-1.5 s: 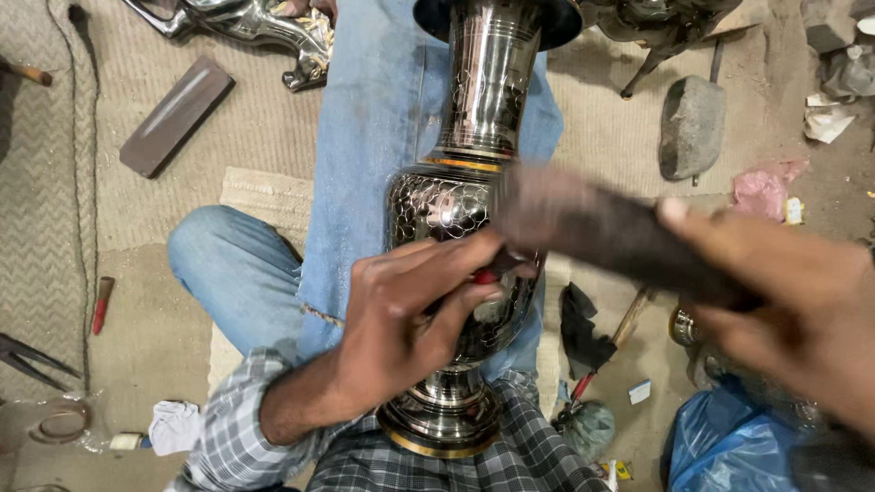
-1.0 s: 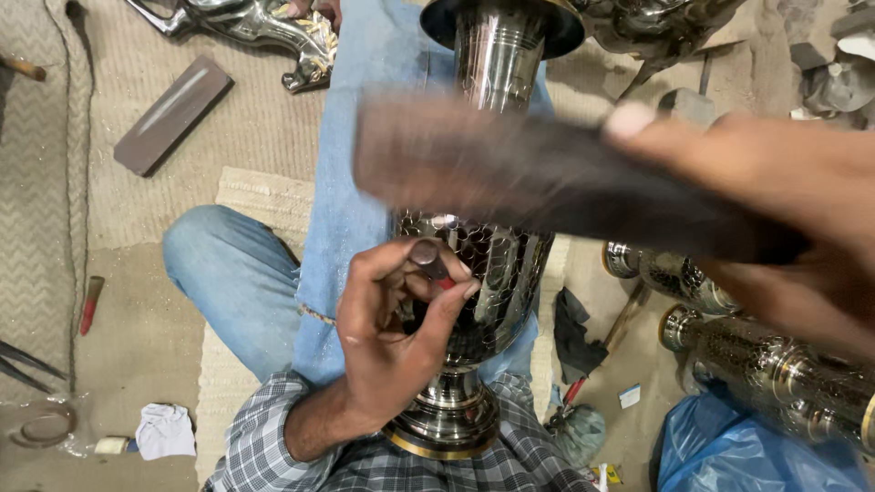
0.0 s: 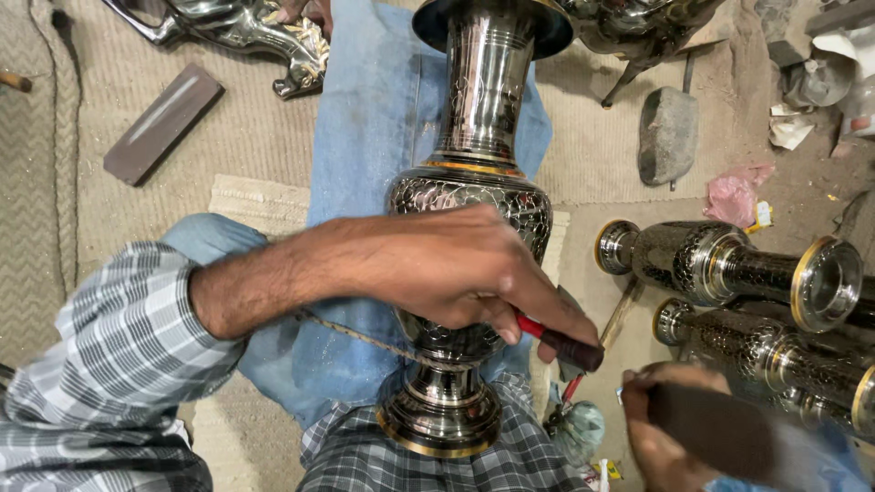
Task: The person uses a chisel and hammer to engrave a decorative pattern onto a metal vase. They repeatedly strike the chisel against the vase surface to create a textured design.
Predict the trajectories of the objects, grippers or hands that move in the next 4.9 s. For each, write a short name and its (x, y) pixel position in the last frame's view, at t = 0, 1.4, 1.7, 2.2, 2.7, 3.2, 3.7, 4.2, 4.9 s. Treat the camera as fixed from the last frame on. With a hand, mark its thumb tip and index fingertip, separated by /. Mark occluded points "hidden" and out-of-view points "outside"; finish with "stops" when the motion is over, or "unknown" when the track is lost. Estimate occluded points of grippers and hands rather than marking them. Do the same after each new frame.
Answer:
red-banded chisel: (550, 338) (558, 301) (493, 253) (431, 252) (517, 242) (456, 226) (417, 241) (408, 233) (491, 217)
dark wooden mallet stick: (731, 435) (752, 320) (638, 229) (537, 186) (805, 115) (576, 100) (507, 144) (522, 67) (612, 171)
left hand: (517, 337)/(593, 342) (499, 272)/(582, 280) (488, 266)/(506, 217) (454, 254)/(416, 226) (501, 270)/(539, 210) (461, 237)/(448, 194) (453, 256)/(405, 228) (449, 246)/(387, 214) (495, 239)/(498, 187)
right hand: (633, 376)/(683, 371) (656, 333)/(692, 306) (690, 283)/(698, 191) (671, 196)/(562, 131) (718, 252)/(720, 139) (682, 189)/(639, 44) (655, 141)/(527, 78) (670, 120)/(569, 21) (708, 229)/(648, 103)

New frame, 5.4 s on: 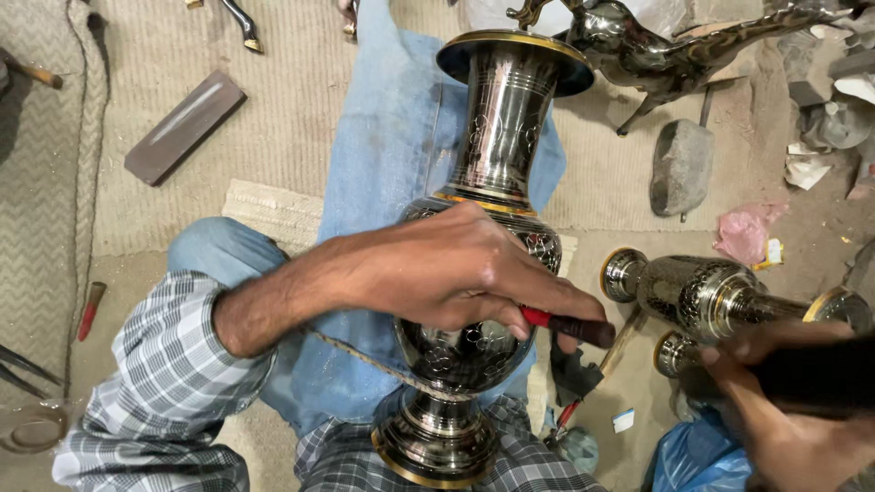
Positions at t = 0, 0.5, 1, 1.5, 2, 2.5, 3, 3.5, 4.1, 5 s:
red-banded chisel: (558, 323) (540, 299) (561, 305) (503, 266) (457, 257) (467, 267) (555, 274) (568, 330) (510, 279) (545, 315)
dark wooden mallet stick: (813, 379) (719, 328) (794, 361) (624, 239) (588, 207) (585, 209) (678, 269) (733, 323) (652, 342) (689, 422)
left hand: (527, 341)/(603, 314) (516, 298)/(580, 272) (516, 301)/(603, 285) (505, 277)/(516, 221) (480, 271)/(449, 227) (480, 270)/(453, 240) (529, 298)/(572, 244) (521, 325)/(608, 316) (509, 303)/(549, 267) (520, 328)/(584, 298)
right hand: (703, 341)/(742, 336) (694, 369)/(741, 305) (710, 349)/(745, 342) (708, 312)/(695, 201) (703, 244)/(625, 173) (708, 252)/(647, 179) (719, 323)/(739, 226) (673, 367)/(753, 323) (615, 369)/(655, 344) (669, 411)/(688, 398)

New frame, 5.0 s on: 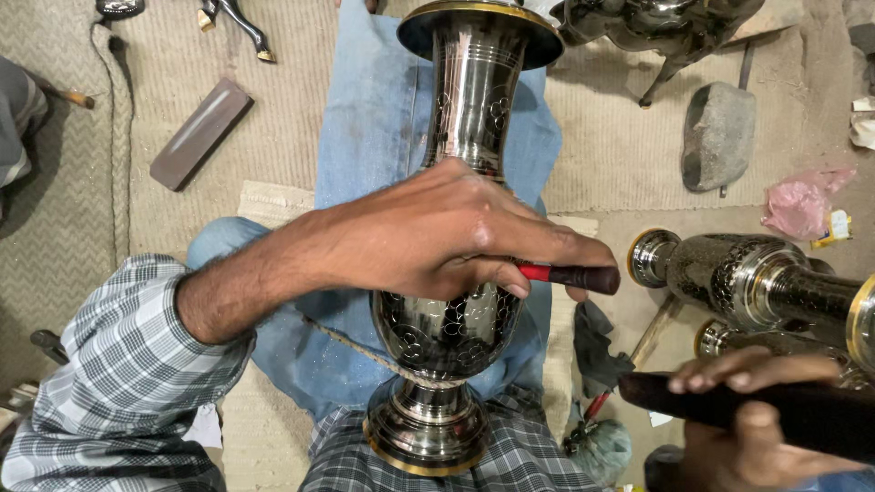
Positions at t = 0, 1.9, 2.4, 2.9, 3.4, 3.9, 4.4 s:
red-banded chisel: (561, 275) (463, 213) (444, 251) (523, 243) (555, 289) (559, 309) (564, 280)
dark wooden mallet stick: (759, 407) (692, 212) (572, 203) (718, 205) (712, 313) (744, 393) (667, 331)
left hand: (532, 292)/(609, 251) (490, 236)/(474, 176) (467, 253)/(426, 216) (502, 262)/(542, 208) (495, 284)/(585, 263) (518, 317)/(592, 294) (508, 302)/(564, 274)
right hand: (731, 394)/(757, 378) (689, 299)/(742, 199) (721, 229)/(660, 196) (720, 313)/(751, 204) (664, 346)/(730, 305) (643, 357)/(701, 347) (606, 364)/(684, 328)

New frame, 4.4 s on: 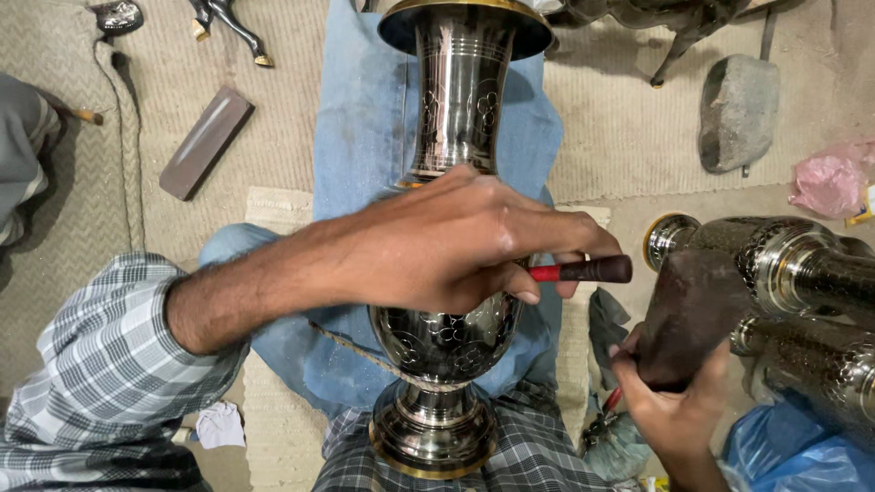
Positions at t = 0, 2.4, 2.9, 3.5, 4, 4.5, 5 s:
red-banded chisel: (571, 272) hidden (457, 245) (515, 239) (497, 232) (528, 251) (537, 255)
dark wooden mallet stick: (688, 318) (705, 389) (678, 332) (710, 261) (719, 258) (769, 239) (662, 223)
left hand: (514, 297)/(571, 266) outside (451, 291)/(441, 223) (506, 273)/(526, 198) (497, 264)/(506, 190) (514, 282)/(547, 212) (517, 287)/(550, 223)
right hand: (624, 354)/(706, 315) (570, 355)/(605, 354) (543, 347)/(608, 288) (604, 325)/(640, 298) (609, 315)/(642, 299) (658, 305)/(719, 257) (657, 291)/(708, 236)

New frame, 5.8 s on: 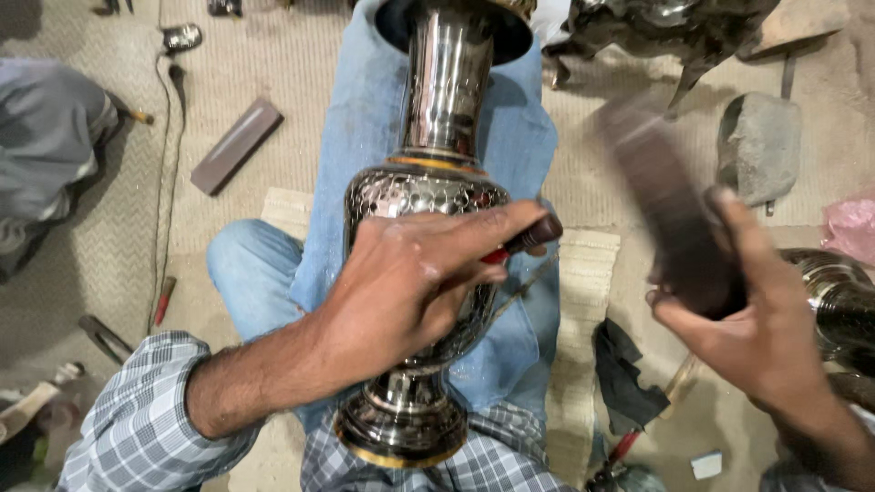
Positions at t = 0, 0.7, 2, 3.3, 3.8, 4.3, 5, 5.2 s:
red-banded chisel: (517, 245) (457, 246) (527, 282) (512, 256) (510, 266) (471, 257) (420, 279) (435, 272)
dark wooden mallet stick: (673, 212) (606, 199) (775, 290) (638, 344) (646, 272) (684, 155) (587, 221) (609, 217)
left hand: (488, 265)/(539, 197) (467, 258)/(453, 193) (491, 294)/(552, 249) (487, 282)/(553, 249) (473, 279)/(526, 227) (459, 278)/(466, 212) (440, 283)/(399, 251) (449, 281)/(421, 241)
right hand: (655, 305)/(693, 204) (694, 287)/(667, 159) (654, 346)/(700, 303) (587, 367)/(635, 338) (646, 323)/(695, 259) (685, 304)/(689, 170) (726, 253)/(620, 170) (738, 267)/(652, 168)

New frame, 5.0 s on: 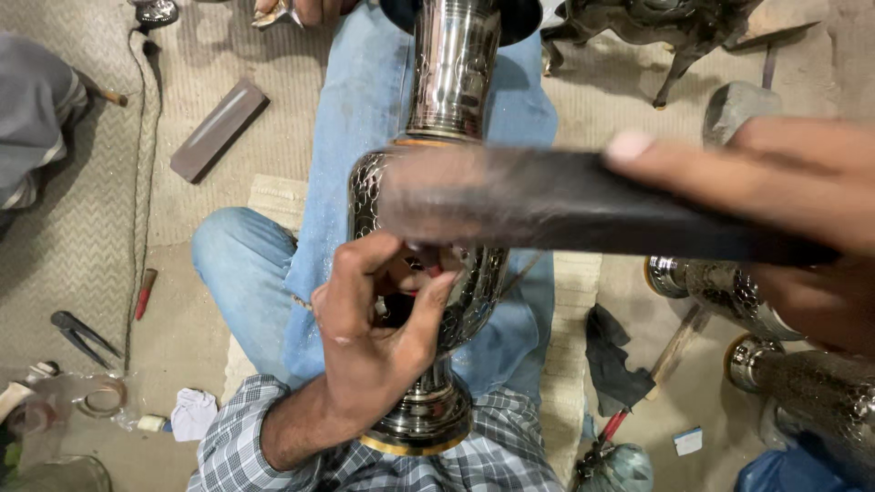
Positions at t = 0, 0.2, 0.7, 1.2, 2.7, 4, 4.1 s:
red-banded chisel: (431, 264) (445, 257) (517, 264) (542, 307) (487, 251) (480, 267) (480, 270)
dark wooden mallet stick: (595, 205) (616, 202) (690, 241) (739, 325) (694, 190) (708, 174) (835, 155)
left hand: (449, 268)/(409, 235) (459, 266)/(432, 225) (499, 278)/(537, 231) (523, 322)/(595, 288) (471, 271)/(494, 209) (478, 287)/(477, 231) (480, 291)/(484, 235)
right hand: (730, 235)/(633, 153) (740, 249)/(664, 151) (705, 323)/(726, 227) (622, 356)/(689, 315) (679, 304)/(704, 211) (746, 304)/(728, 178) (741, 308)/(739, 195)

